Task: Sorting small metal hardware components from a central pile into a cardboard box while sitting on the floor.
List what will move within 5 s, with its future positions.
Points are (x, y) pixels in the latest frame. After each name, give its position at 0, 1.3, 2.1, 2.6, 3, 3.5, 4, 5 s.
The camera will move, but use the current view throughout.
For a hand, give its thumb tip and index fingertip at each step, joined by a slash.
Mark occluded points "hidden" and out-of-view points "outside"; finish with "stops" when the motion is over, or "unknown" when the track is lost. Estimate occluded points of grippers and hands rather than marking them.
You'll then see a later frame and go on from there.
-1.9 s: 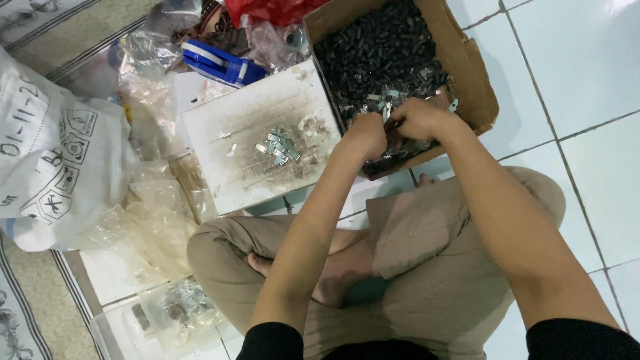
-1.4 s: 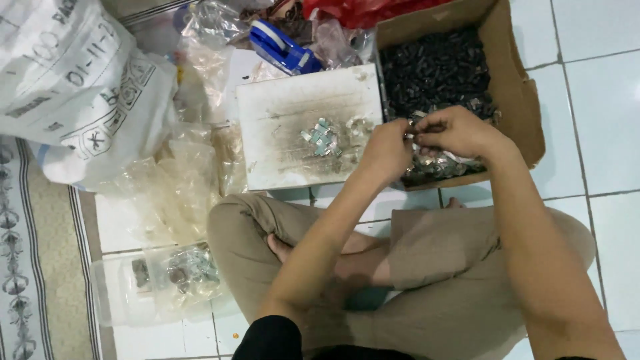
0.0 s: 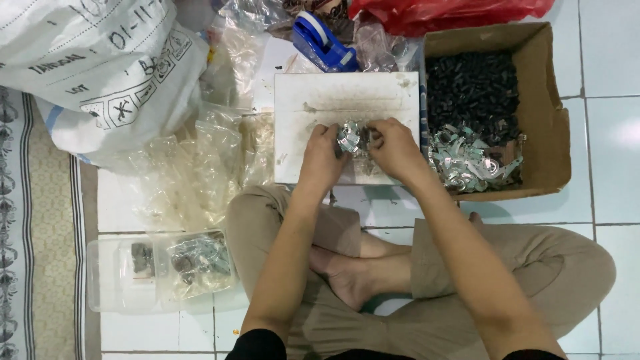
left hand: (348, 156)/(337, 127) (441, 160)/(443, 169) (443, 158)/(449, 158) (348, 135)/(345, 126) (348, 148)/(346, 133) (260, 163)/(258, 151) (247, 157)/(247, 151) (243, 161)/(240, 157)
right hand: (377, 148)/(369, 125) (470, 173)/(461, 169) (461, 144)/(459, 133) (362, 133)/(354, 124) (363, 150)/(360, 122) (373, 147)/(373, 117) (375, 138)/(368, 133) (381, 138)/(373, 133)

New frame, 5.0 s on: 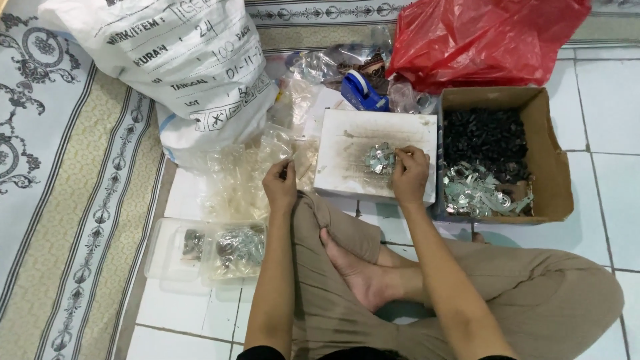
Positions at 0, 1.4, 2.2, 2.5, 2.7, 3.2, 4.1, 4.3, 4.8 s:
small clear plastic bag: (290, 157) (332, 170) (364, 179) (367, 184) (371, 187) (369, 191) stops
left hand: (291, 163)/(289, 160) (321, 164)/(322, 163) (345, 172)/(348, 172) (360, 185)/(355, 173) (374, 194)/(371, 183) (370, 194)/(369, 189) (363, 193)/(361, 192) (361, 192)/(358, 192) (361, 196)/(357, 196)
right hand: (401, 156)/(395, 152) (398, 196)/(397, 172) (381, 189)/(391, 161) (377, 189)/(395, 161) (380, 188)/(392, 163) (371, 191)/(389, 164) (363, 200)/(378, 161) (368, 200)/(377, 164) (372, 197)/(374, 167)

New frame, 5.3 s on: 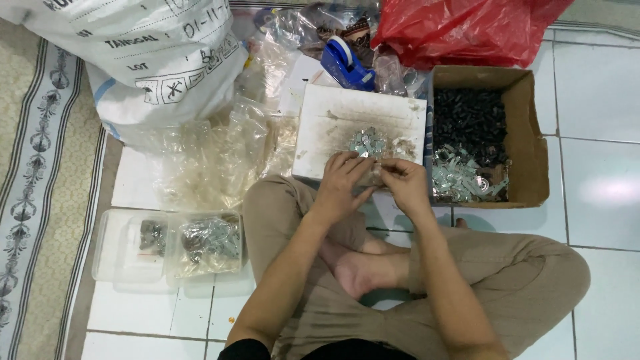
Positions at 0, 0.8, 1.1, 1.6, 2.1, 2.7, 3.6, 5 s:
small clear plastic bag: (370, 174) (343, 147) (342, 147) (345, 146) (342, 142) (339, 142) (344, 142) (332, 139)
left hand: (373, 188)/(374, 160) (353, 156)/(344, 132) (352, 153)/(345, 132) (354, 151)/(346, 128) (353, 149)/(347, 125) (353, 145)/(342, 123) (354, 148)/(346, 124) (347, 140)/(336, 120)
right hand: (378, 171)/(377, 160) (360, 164)/(365, 128) (369, 149)/(362, 137) (379, 134)/(374, 128) (353, 135)/(350, 125) (363, 155)/(359, 133) (360, 137)/(357, 126) (356, 144)/(354, 134)

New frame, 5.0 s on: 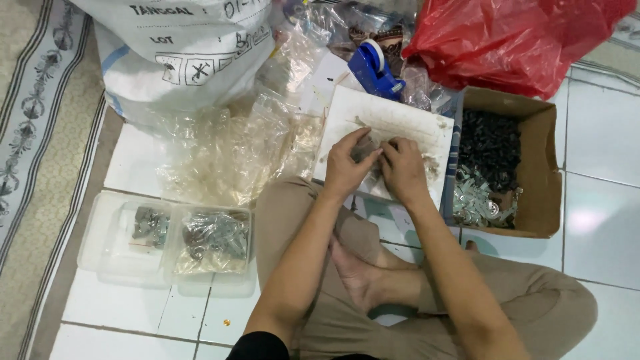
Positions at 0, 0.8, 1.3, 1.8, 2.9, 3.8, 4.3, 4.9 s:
left hand: (380, 152)/(370, 129) (383, 158)/(375, 133) (381, 158)/(376, 134) (382, 158)/(374, 134) (382, 159)/(378, 135) (382, 164)/(381, 138) (382, 162)/(379, 137) (382, 158)/(376, 134)
right hand: (380, 155)/(379, 145) (391, 133)/(397, 122) (385, 137)/(391, 130) (384, 149)/(388, 130) (401, 162)/(399, 157) (390, 151)/(385, 138) (390, 151)/(386, 135) (406, 151)/(404, 136)

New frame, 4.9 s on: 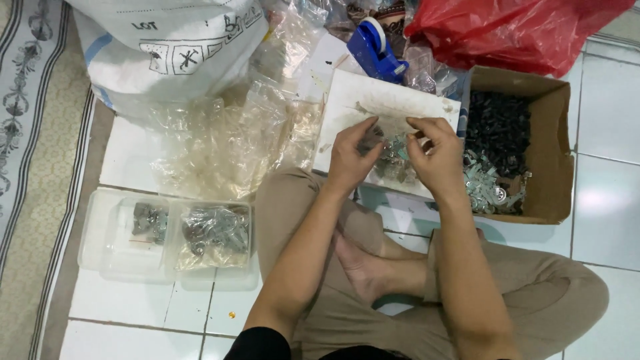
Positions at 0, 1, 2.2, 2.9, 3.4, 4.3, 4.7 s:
right hand: (409, 136)/(407, 119) (392, 146)/(394, 135) (409, 140)/(416, 124) (387, 145)/(388, 138) (395, 134)/(395, 126) (394, 146)/(387, 140) (393, 161)/(389, 148)

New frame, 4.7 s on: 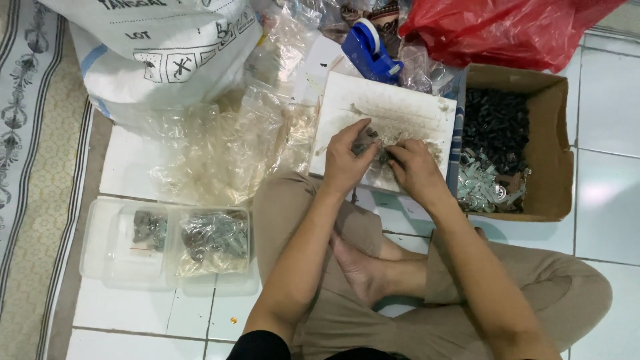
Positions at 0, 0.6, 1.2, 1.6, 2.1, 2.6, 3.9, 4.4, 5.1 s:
right hand: (391, 163)/(386, 150) (405, 138)/(407, 122) (382, 167)/(400, 126) (389, 148)/(389, 140) (406, 132)/(407, 126) (381, 139)/(380, 134) (404, 136)/(403, 131) (389, 161)/(397, 141) (394, 141)/(399, 128)

